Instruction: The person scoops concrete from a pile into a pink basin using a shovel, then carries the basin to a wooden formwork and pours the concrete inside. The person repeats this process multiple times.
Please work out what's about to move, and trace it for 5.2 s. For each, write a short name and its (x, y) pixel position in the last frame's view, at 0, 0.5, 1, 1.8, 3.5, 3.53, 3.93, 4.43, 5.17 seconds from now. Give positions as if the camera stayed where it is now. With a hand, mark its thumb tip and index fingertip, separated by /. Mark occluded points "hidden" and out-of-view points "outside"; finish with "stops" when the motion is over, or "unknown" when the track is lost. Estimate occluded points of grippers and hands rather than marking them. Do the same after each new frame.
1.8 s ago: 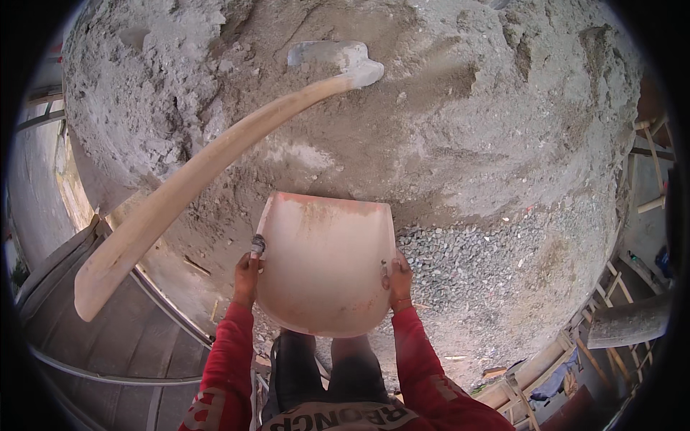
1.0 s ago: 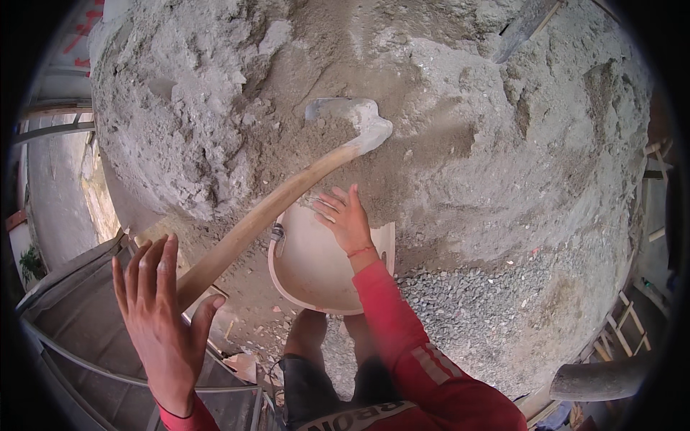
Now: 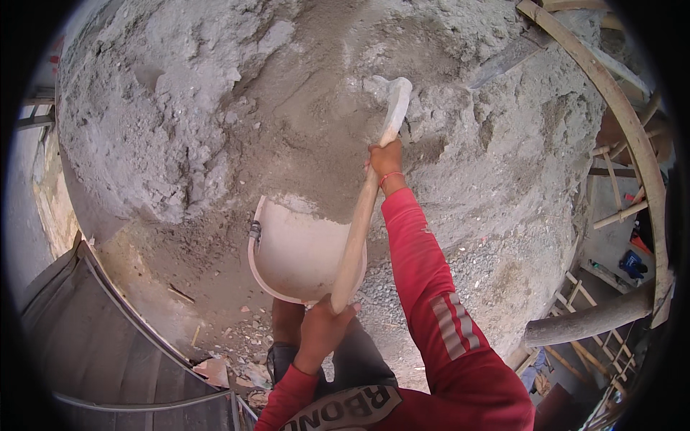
hoe with pale wooden handle: (372, 185) (333, 255) (415, 127) (351, 188) (328, 297) (328, 302) (373, 187) (364, 234) (365, 195)
left hand: (354, 305)/(343, 299) (285, 383)/(272, 379) (325, 270)/(315, 261) (352, 308)/(334, 302) (296, 422)/(287, 415) (292, 423)/(284, 416) (326, 323)/(322, 311) (337, 373)/(326, 358) (321, 330)/(311, 320)
right hand: (370, 145)/(383, 143) (325, 240)/(338, 234) (420, 81)/(435, 77) (344, 135)/(351, 135) (316, 283)/(328, 269) (314, 293)/(325, 278) (367, 147)/(381, 141) (358, 199)/(365, 197) (361, 149)/(366, 150)

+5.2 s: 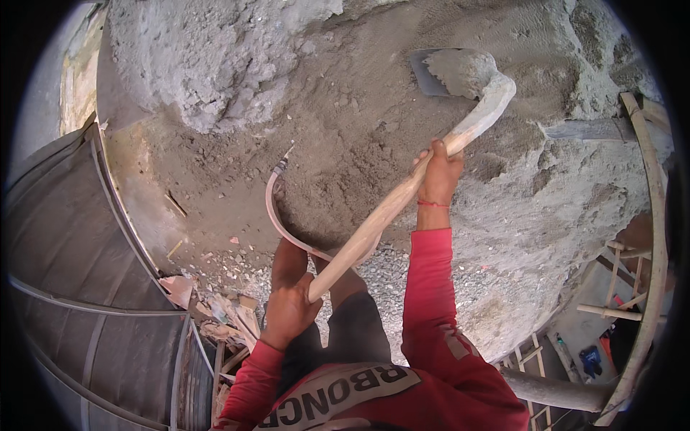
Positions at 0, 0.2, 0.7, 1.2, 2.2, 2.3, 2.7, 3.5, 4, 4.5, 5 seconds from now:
pink plastic scoop basin: (320, 210) (320, 210) (320, 210) (320, 210) (320, 210) (320, 210) (320, 210) (318, 207) (313, 208) (332, 223) (346, 281)
hoe with pale wooden handle: (415, 183) (404, 170) (354, 276) (398, 220) (367, 253) (369, 219) (365, 183) (398, 171) stops
left hand: (317, 298)/(312, 284) (347, 293)/(339, 277) (258, 390)/(253, 380) (299, 340)/(294, 330) (253, 386)/(246, 376) (251, 370)/(237, 351) (320, 301)/(252, 224) (276, 192)/(274, 181) (275, 145)/(270, 163) (273, 206)/(269, 226) (264, 283)/(269, 278)
right hand: (434, 139)/(437, 141) (411, 125)/(417, 126) (348, 261)/(359, 249) (411, 180)/(415, 179) (374, 224)/(377, 221) (394, 165)/(389, 168) (381, 127)/(366, 129) (374, 240)/(371, 240) (384, 216)/(363, 222) (397, 256)/(375, 263) (428, 323)/(395, 324)

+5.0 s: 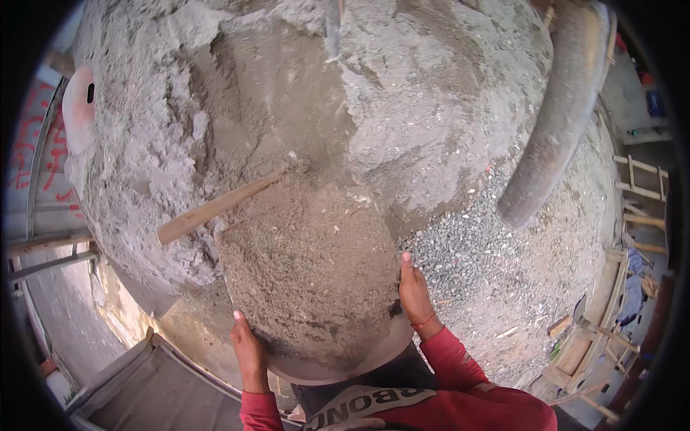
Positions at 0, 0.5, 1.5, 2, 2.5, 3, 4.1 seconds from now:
pink plastic scoop basin: (315, 286) (356, 358) (603, 323) (631, 303) (652, 294) (657, 295) (634, 297)
left hand: (235, 312)/(258, 318) (242, 332)/(234, 323) (598, 258)/(578, 268) (625, 251)/(614, 258) (649, 245)/(640, 247) (655, 256)/(648, 255) (628, 272)/(624, 272)
right hand: (405, 253)/(400, 282) (438, 335)/(407, 358) (577, 352)/(558, 354) (606, 342)/(592, 341) (629, 325)/(621, 321) (636, 322)/(628, 318) (609, 326)/(609, 323)

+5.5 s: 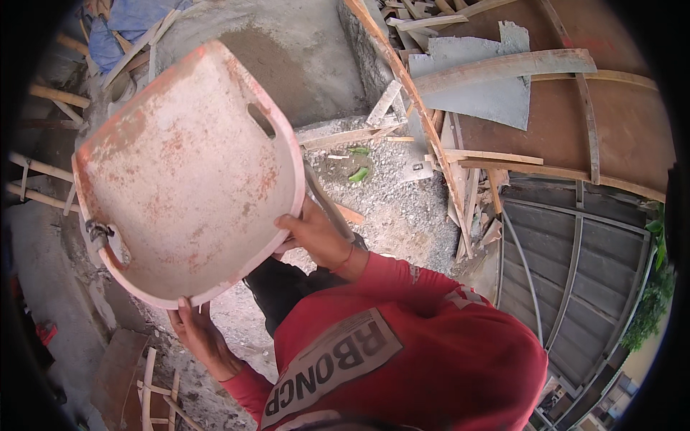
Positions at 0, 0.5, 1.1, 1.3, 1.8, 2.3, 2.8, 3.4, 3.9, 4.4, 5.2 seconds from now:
pink plastic scoop basin: (189, 178) (430, 188) (384, 209) (372, 177) (439, 206) (439, 206) (439, 206) (439, 206) (439, 206) (439, 206) (450, 235)
claw hammer with wooden handle: hidden hidden hidden hidden hidden (416, 106) (416, 106) (418, 134) (415, 165) (453, 251) (453, 239)
left hand: (182, 303)/(171, 287) (263, 339)/(270, 342) (231, 311)/(237, 307) (238, 317)/(241, 314) (271, 240)/(267, 227) (327, 220)/(311, 203) (318, 252)/(296, 252) (307, 213)/(292, 216) (323, 210)/(303, 213) (390, 238)/(371, 233) (369, 275)/(366, 279)
right hand: (283, 217)/(284, 190) (443, 224)/(448, 221) (415, 197)/(426, 200) (391, 159)/(402, 155) (399, 268)/(401, 276) (422, 210)/(426, 213) (395, 149)/(396, 141) (387, 150)/(388, 149) (373, 185)/(374, 187) (438, 267)/(439, 267) (435, 249)/(436, 250)

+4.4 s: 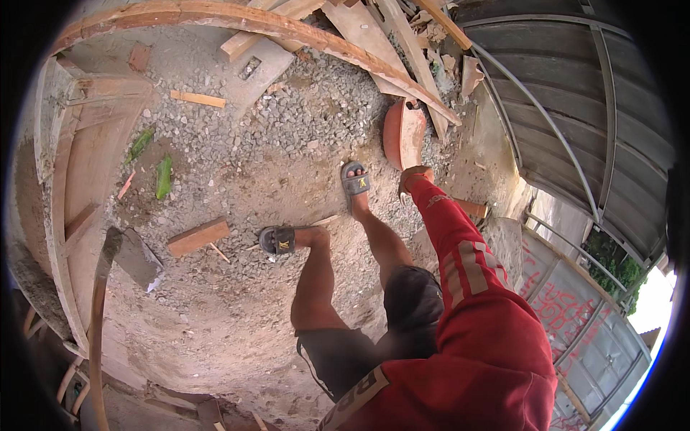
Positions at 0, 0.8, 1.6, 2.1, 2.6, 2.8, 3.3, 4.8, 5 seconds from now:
pink plastic scoop basin: (404, 135) (397, 130) (397, 50) outside outside outside stops
claw hammer with wooden handle: (415, 175) (406, 139) hidden outside outside outside (282, 122) hidden hidden
left hand: outside (289, 305)/(298, 299) (300, 363)/(300, 341) (351, 346)/(356, 333) (297, 347)/(301, 334) (289, 363)/(294, 349) (198, 386)/(199, 370) unknown
right hand: (410, 190)/(413, 187) (392, 155)/(396, 155) (496, 83)/(489, 78) outside outside outside (368, 97)/(375, 97) (129, 69)/(144, 63) (285, 1)/(295, 11)

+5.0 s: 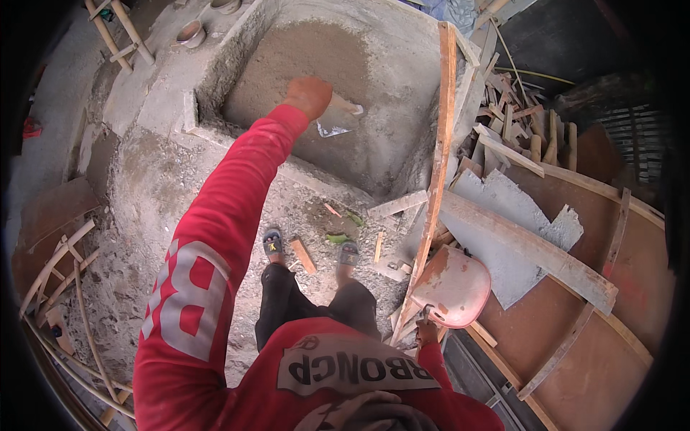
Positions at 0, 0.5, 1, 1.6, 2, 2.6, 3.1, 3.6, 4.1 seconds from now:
hoe with darker wooden handle: (337, 105) (351, 102) (351, 102) (351, 102) (351, 102) (351, 102) (351, 102) hidden hidden
claw hammer with wooden handle: (426, 317) (356, 344) (328, 360) (415, 276) (386, 193) (294, 130) (285, 103) (150, 53) hidden
left hand: (321, 99)/(319, 96) (291, 102)/(291, 69) (219, 205)/(220, 196) (225, 223)/(225, 219) (229, 286)/(228, 284) (179, 271)/(180, 270) (112, 218)/(114, 219) (121, 224)/(124, 228) (53, 117)/(56, 114)
right hand: (417, 321)/(415, 322) (348, 349)/(350, 350) (318, 361)/(319, 362) (400, 288)/(399, 291) (380, 212)/(381, 212) (307, 148)/(309, 151) (276, 126)/(281, 128) (154, 64)/(158, 63) (169, 99)/(169, 99)

